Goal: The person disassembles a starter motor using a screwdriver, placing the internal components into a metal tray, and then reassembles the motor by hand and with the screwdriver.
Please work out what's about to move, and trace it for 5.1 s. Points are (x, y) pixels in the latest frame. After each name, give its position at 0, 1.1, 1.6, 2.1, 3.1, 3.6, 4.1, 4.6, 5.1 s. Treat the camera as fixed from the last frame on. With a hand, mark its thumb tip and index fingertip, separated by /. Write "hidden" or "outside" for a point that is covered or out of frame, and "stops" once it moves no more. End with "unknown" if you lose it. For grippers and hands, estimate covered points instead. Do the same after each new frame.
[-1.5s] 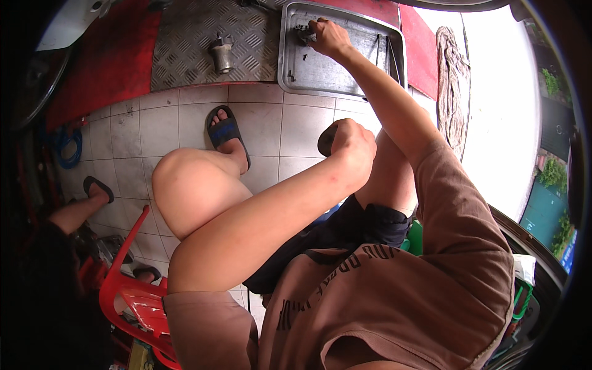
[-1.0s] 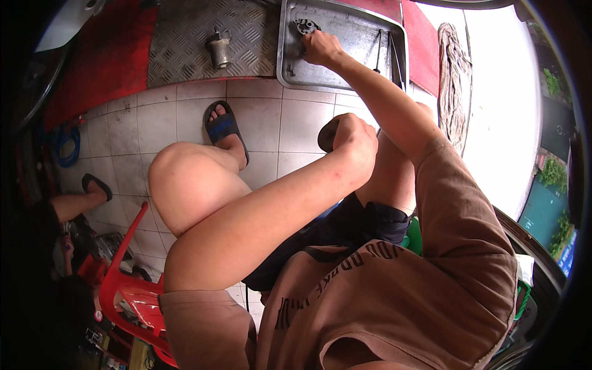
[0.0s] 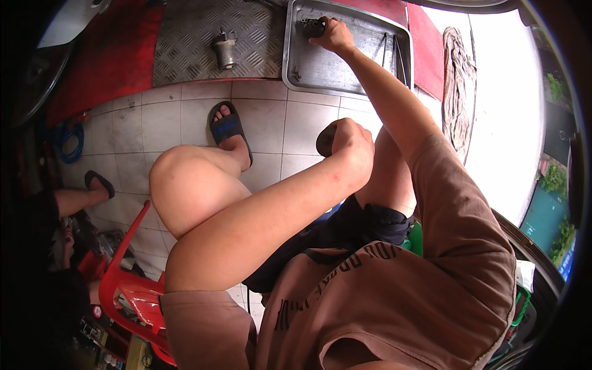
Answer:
cylindrical motor housing: (327, 140) (507, 161) (506, 143) (484, 160) (395, 118) (359, 128) (277, 96) (337, 105) (388, 117)
motor armature rotor: (317, 28) (420, 92) (410, 122) (418, 154) (471, 116) (397, 75) (376, 37) (373, 42) (375, 37)
left hand: (339, 163)/(343, 155) (374, 108)/(399, 32) (390, 133)/(439, 62) (384, 165)/(429, 84) (288, 125)/(321, 60) (284, 133)/(311, 83) (295, 126)/(310, 91) (314, 110)/(317, 90) (332, 113)/(343, 71)
right hand: (310, 43)/(319, 24) (404, 115)/(403, 85) (405, 135)/(404, 109) (411, 167)/(417, 150) (482, 136)/(480, 124) (400, 75)/(410, 75) (379, 32)/(377, 35) (376, 43)/(376, 49) (426, 65)/(422, 56)

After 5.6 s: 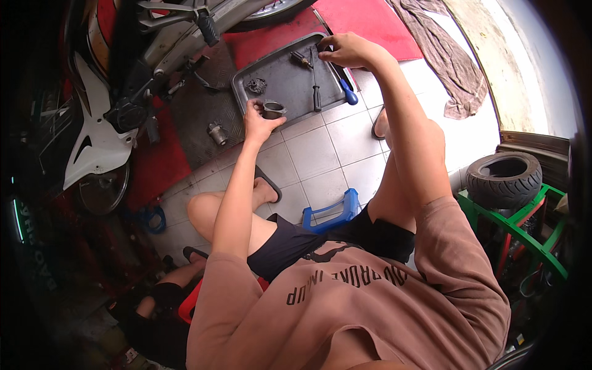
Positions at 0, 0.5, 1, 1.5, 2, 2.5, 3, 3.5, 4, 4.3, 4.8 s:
cylindrical motor housing: (274, 111) (301, 91) (305, 95) (302, 94) (302, 94) (302, 94) (297, 100) (269, 88) (254, 81) stops
motor end cap with brush holder: (256, 86) (256, 86) (256, 86) (256, 88) (259, 87) (238, 75) (217, 124) (257, 146) (258, 140) (262, 139) (233, 97)
black-handled screwdriver: (315, 88) (315, 88) (315, 88) (315, 88) (315, 88) (315, 88) (315, 88) (315, 88) (315, 88) (315, 88) (312, 76)
left hand: (283, 119)/(260, 100) (300, 105)/(292, 89) (308, 107)/(301, 90) (263, 97)/(251, 79) (261, 99)/(258, 79) (227, 61)/(241, 66) (221, 103)/(230, 107) (274, 151)/(264, 145) (274, 145)/(263, 143) (279, 146)/(266, 142) (259, 100)/(241, 80)
right hand: (321, 57)/(321, 47) (333, 57)/(334, 48) (319, 61)/(324, 55) (313, 58)/(317, 53) (321, 58)/(321, 50) (327, 62)/(311, 58) (310, 98)/(303, 92) (285, 90)/(277, 78) (291, 63)/(294, 46) (314, 63)/(315, 48) (318, 87)/(333, 87)

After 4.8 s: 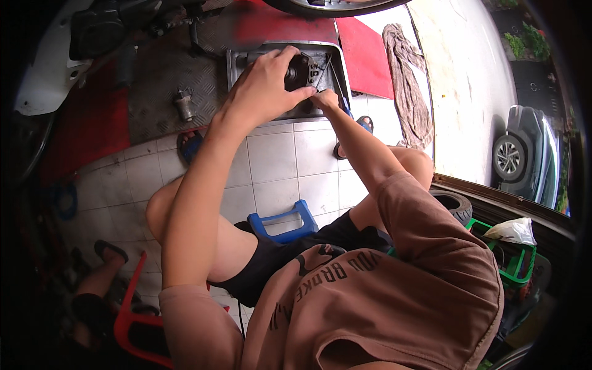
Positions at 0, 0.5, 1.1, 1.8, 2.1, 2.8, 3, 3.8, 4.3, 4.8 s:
motor end cap with brush holder: (299, 72) (274, 39) (292, 38) (289, 48) (280, 49) (293, 58) (279, 49) (295, 31) (281, 33) (286, 34)
black-handled screwdriver: (319, 83) (361, 83) (374, 70) (353, 90) (350, 89) (346, 104) stops
blue-handled screwdriver: (345, 102) (345, 102) (345, 102) (345, 102) (345, 102) (340, 103) (358, 89) (379, 72) stops
left hand: (312, 89)/(294, 56) (289, 52)/(274, 34) (265, 58)/(259, 35) (260, 64)/(248, 41) (260, 63)/(247, 38) (277, 77)/(270, 44) (272, 68)/(268, 36) (257, 58)/(263, 30) (252, 59)/(259, 34) (252, 61)/(262, 37)
right hand: (308, 95)/(319, 99) (364, 95)/(362, 97) (363, 74)/(364, 72) (349, 94)/(355, 104) (351, 94)/(355, 89) (334, 107)/(342, 103) (349, 87)/(352, 92) (361, 79)/(367, 74) (361, 76)/(369, 75) (362, 78)/(368, 70)

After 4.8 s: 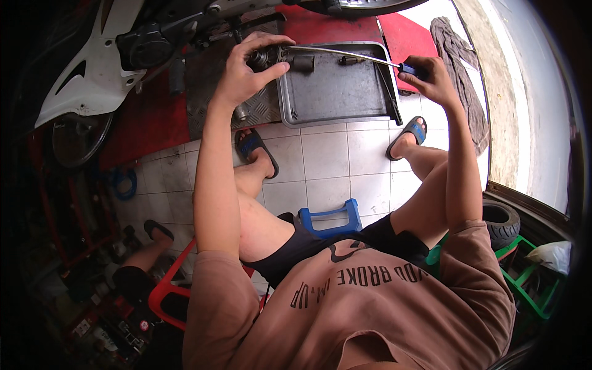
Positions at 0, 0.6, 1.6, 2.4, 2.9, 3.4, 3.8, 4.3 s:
motor end cap with brush holder: (268, 57) (279, 66) (283, 74) (295, 65) (291, 79) (289, 76) (291, 78) (281, 87)
blue-handled screwdriver: (401, 68) (410, 51) (411, 50) (421, 43) (424, 48) (411, 63) (403, 63) (386, 90)
left hand: (285, 68)/(291, 45) (291, 76)/(287, 51) (295, 75)/(289, 57) (305, 78)/(288, 60) (297, 91)/(279, 80) (306, 84)/(294, 68) (304, 86)/(294, 69) (288, 95)/(282, 77)
right hand: (399, 77)/(406, 68) (427, 55)/(428, 47) (440, 39)/(430, 42) (454, 32)/(439, 31) (453, 47)/(434, 35) (445, 59)/(427, 53) (439, 56)/(422, 48) (404, 76)/(401, 85)

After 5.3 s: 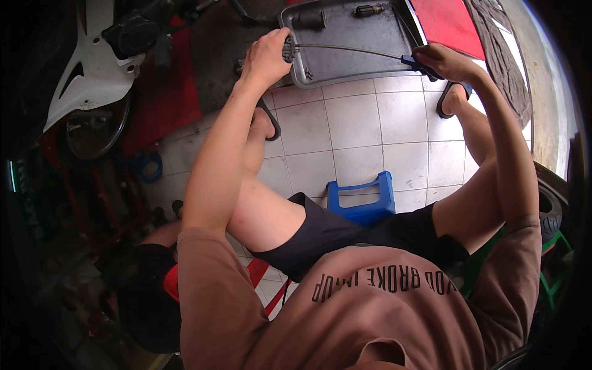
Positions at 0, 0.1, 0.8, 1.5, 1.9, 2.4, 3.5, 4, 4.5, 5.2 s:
blue-handled screwdriver: (405, 60) (405, 60) (404, 54) (403, 50) (404, 50) (407, 48) (406, 49) (407, 49) (405, 49) (403, 51)
left hand: (290, 55)/(288, 38) (290, 56)/(288, 39) (290, 58)/(288, 40) (294, 59)/(294, 39) (293, 65)/(293, 42) (298, 68)/(295, 42) (298, 72)/(295, 44) (299, 72)/(300, 43) (298, 72)/(298, 43) (296, 73)/(295, 45)
right hand: (413, 53)/(413, 53) (411, 58)/(408, 52) (408, 54)/(408, 45) (410, 51)/(411, 49) (416, 59)/(408, 46) (423, 60)/(408, 40) (416, 52)/(411, 45) (417, 54)/(413, 42) (416, 54)/(405, 38) (414, 57)/(406, 43)

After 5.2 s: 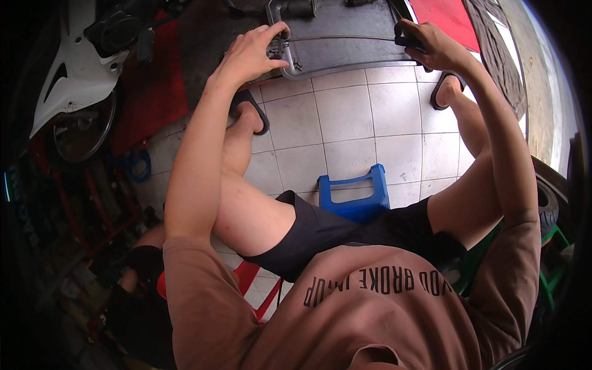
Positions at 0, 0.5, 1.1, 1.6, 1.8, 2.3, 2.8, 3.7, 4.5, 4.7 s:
motor end cap with brush holder: (276, 48) (276, 47) (279, 51) (284, 50) (302, 42) (292, 45) (257, 59) (246, 15) (251, 16) (260, 25)
blue-handled screwdriver: (398, 40) (396, 40) (398, 43) (400, 38) (376, 23) (321, 19) (306, 50) (418, 25) stops
left hand: (285, 63)/(284, 33) (284, 62)/(284, 33) (287, 66)/(289, 38) (292, 65)/(290, 24) (311, 58)/(298, 9) (301, 60)/(286, 16) (261, 72)/(253, 45) (275, 18)/(260, 11) (281, 20)/(264, 4) (273, 32)/(262, 13)
right hand: (410, 46)/(402, 31) (406, 47)/(399, 32) (406, 53)/(407, 51) (405, 49)/(412, 49) (360, 36)/(372, 46) (306, 37)/(320, 39) (305, 62)/(314, 53) (418, 34)/(419, 21) (421, 37)/(423, 23) (429, 39)/(430, 23)

